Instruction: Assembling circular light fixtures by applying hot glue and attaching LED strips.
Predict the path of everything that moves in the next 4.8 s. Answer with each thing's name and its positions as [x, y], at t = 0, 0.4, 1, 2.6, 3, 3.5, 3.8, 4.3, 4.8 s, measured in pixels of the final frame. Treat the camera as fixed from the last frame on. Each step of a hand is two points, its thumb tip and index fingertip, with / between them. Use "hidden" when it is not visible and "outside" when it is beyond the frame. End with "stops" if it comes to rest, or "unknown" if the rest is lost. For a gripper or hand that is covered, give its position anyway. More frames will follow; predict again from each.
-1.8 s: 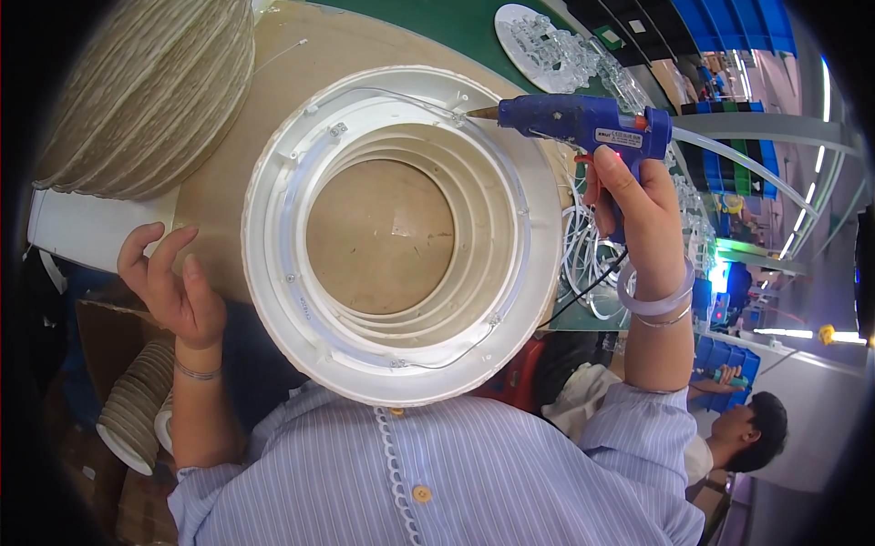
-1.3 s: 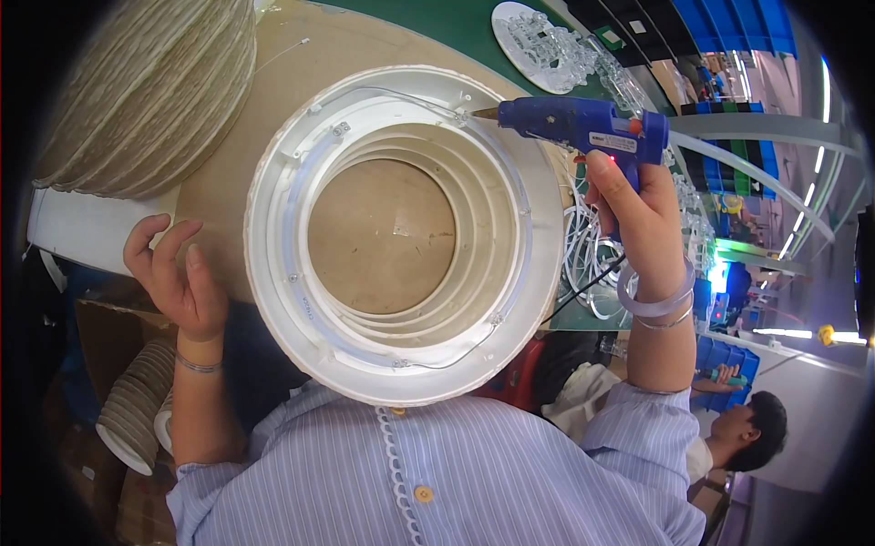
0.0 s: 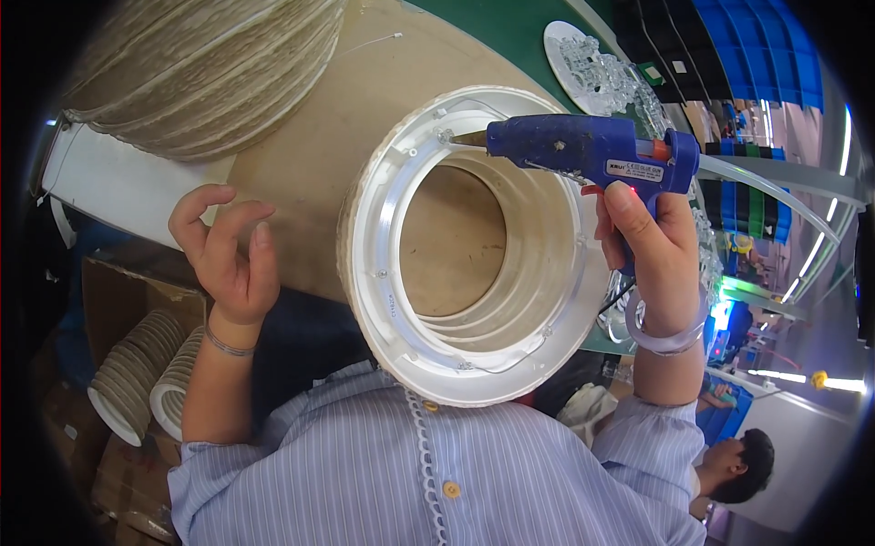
blue hot glue gun: [591, 150] [589, 151] [561, 274] [565, 282] [594, 321] [600, 362] [589, 366] stops
right hand: [607, 190]/[607, 154] [603, 190]/[605, 156] [598, 322]/[579, 264] [590, 339]/[579, 282] [614, 369]/[612, 299] [623, 389]/[611, 359] [610, 399]/[599, 369] [606, 397]/[593, 358] [611, 396]/[602, 363]

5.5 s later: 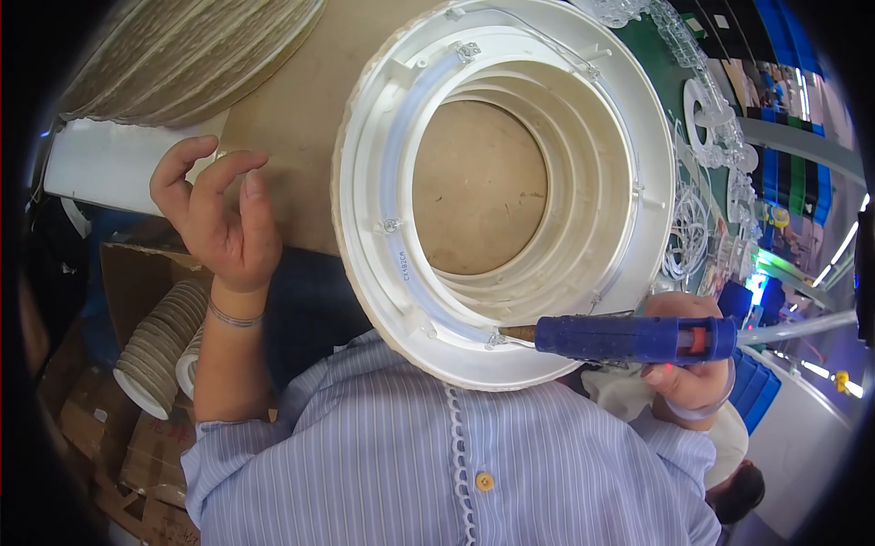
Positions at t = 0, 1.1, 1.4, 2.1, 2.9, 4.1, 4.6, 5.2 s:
blue hot glue gun: [629, 339] [659, 348] [715, 310] [636, 199] hidden [631, 199] stops
white ring housing with LED strip: [506, 191] [506, 191] [506, 191] [506, 191] [506, 191] [491, 170] [626, 169] hidden
right hand: [651, 387]/[649, 341] [657, 395]/[643, 339] [724, 358]/[705, 294] [617, 206]/[625, 171] [526, 453]/[525, 353] [652, 400]/[637, 347] [661, 367]/[651, 329] [655, 344]/[641, 309]

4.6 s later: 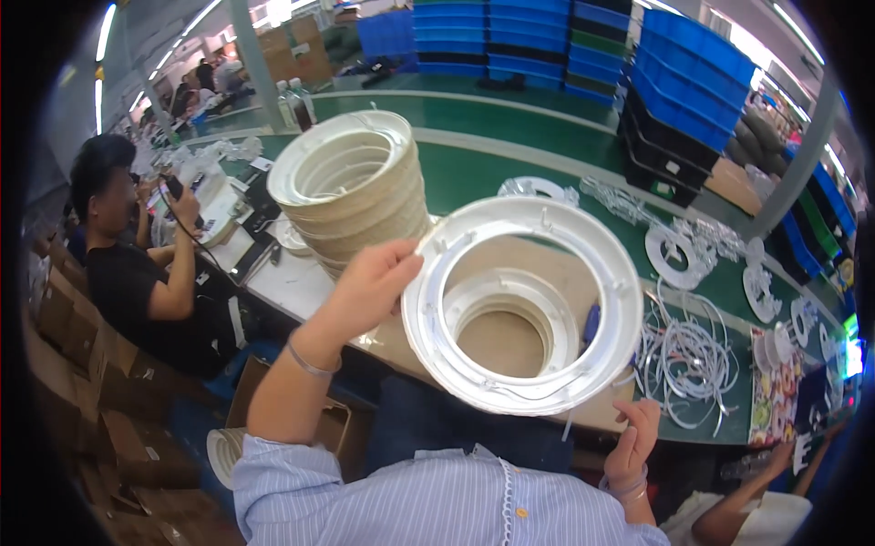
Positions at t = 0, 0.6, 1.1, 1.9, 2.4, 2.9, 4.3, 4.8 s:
white ring housing with LED strip: [522, 306] [340, 136] [344, 144] hidden hidden hidden hidden hidden
wired pair of curved LED strips: hidden hidden hidden [702, 364] [741, 351] [807, 300] [523, 388] [498, 384]
left hand: [417, 257]/[433, 258] [262, 156]/[268, 171] [264, 189]/[260, 175] [362, 326]/[364, 312] [373, 321]/[373, 309] [371, 309]/[378, 299] [432, 380]/[435, 351] [416, 327]/[405, 302]
right hand: [628, 426]/[618, 407] [615, 410]/[605, 395] [615, 415]/[608, 397] [716, 359]/[722, 354] [748, 341]/[747, 339] [804, 315]/[805, 304] [611, 346]/[603, 340] [581, 367]/[579, 363]

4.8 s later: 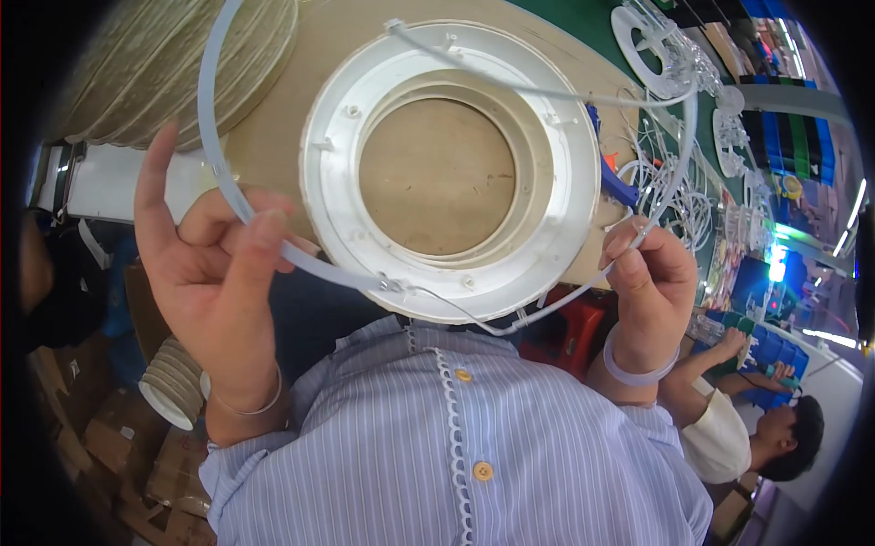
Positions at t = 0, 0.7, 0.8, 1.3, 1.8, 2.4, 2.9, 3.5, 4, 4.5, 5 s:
wired pair of curved LED strips: [499, 330] [537, 304] [543, 309] [534, 272] [540, 253] [520, 247] [530, 243] [542, 248] [538, 245] [549, 243] [444, 270]
left hand: [256, 208]/[220, 145] [293, 258]/[257, 190] [306, 272]/[262, 187] [362, 295]/[285, 156] [388, 283]/[322, 145] [368, 288]/[302, 160] [374, 276]/[314, 151] [379, 249]/[330, 134] [379, 222]/[355, 121] [388, 193]/[390, 99] [343, 171]/[346, 100]
right hand: [627, 257]/[617, 242] [665, 246]/[657, 236] [670, 252]/[662, 242] [627, 174]/[621, 161] [612, 163]/[612, 149] [588, 154]/[594, 132] [581, 154]/[582, 137] [592, 161]/[595, 136] [498, 91]/[489, 72] [536, 73]/[538, 28] [507, 287]/[491, 256]

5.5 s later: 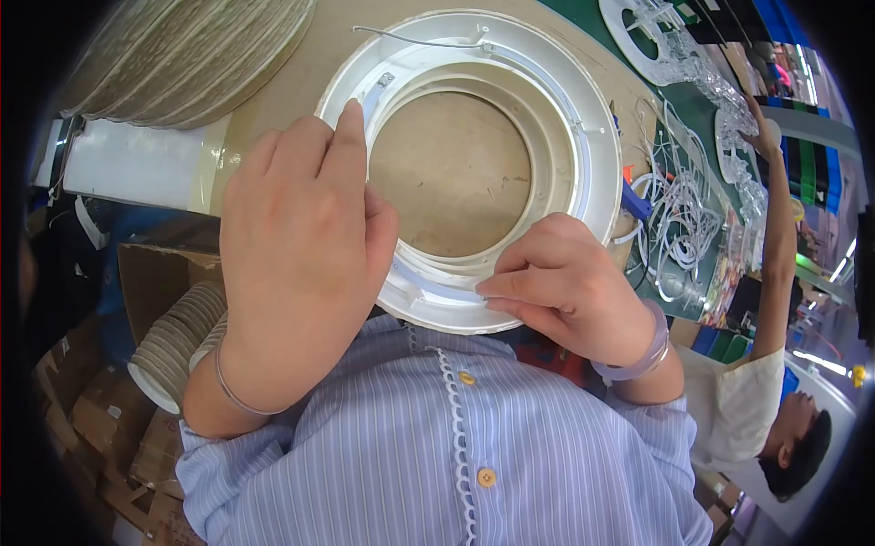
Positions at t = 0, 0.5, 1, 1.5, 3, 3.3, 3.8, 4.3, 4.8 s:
wired pair of curved LED strips: [444, 291] [438, 292] [457, 301] [468, 305] [474, 312] [459, 308] [461, 305] [514, 296] [524, 285]
clear plastic tower ornament: hidden hidden hidden hidden [739, 101] [739, 101] [739, 101] [724, 91] [711, 90]
left hand: [353, 189]/[360, 113] [347, 192]/[354, 125] [357, 197]/[371, 136] [355, 193]/[373, 111] [359, 175]/[374, 103] [341, 183]/[360, 110] [342, 181]/[357, 106] [348, 198]/[362, 117] [346, 215]/[365, 129]
right hand: [506, 309]/[496, 289] [495, 307]/[484, 291] [514, 315]/[495, 300] [520, 314]/[503, 301] [528, 314]/[513, 304] [513, 307]/[501, 299] [510, 317]/[496, 305] [701, 114]/[712, 123] [696, 97]/[690, 113]

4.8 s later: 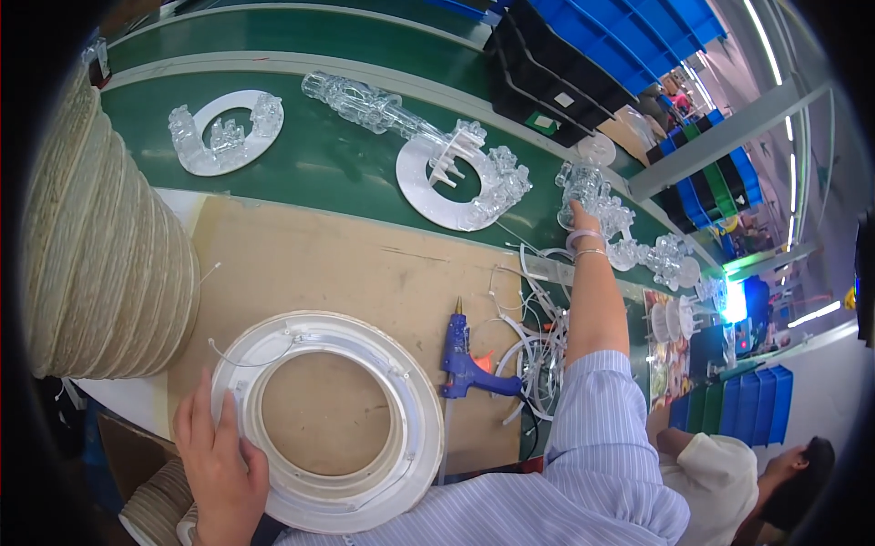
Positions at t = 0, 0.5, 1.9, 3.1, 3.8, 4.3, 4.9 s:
wired pair of curved LED strips: [369, 487] [364, 497] [392, 492] [348, 500] [361, 504] [355, 503] [397, 501]
clear plastic tower ornament: [584, 184] [567, 181] [538, 199] stops
left hand: [236, 453]/[228, 404] [234, 451]/[228, 401] [256, 438]/[246, 408] [299, 493]/[302, 484] [316, 508]/[324, 499] [319, 508]/[315, 500] [307, 514]/[303, 504]
right hand: [571, 201]/[574, 219] [549, 186]/[536, 188] [559, 410]/[553, 393] [399, 501]/[383, 496] [411, 497]/[395, 494] [410, 502]/[392, 496] [551, 243]/[558, 224]

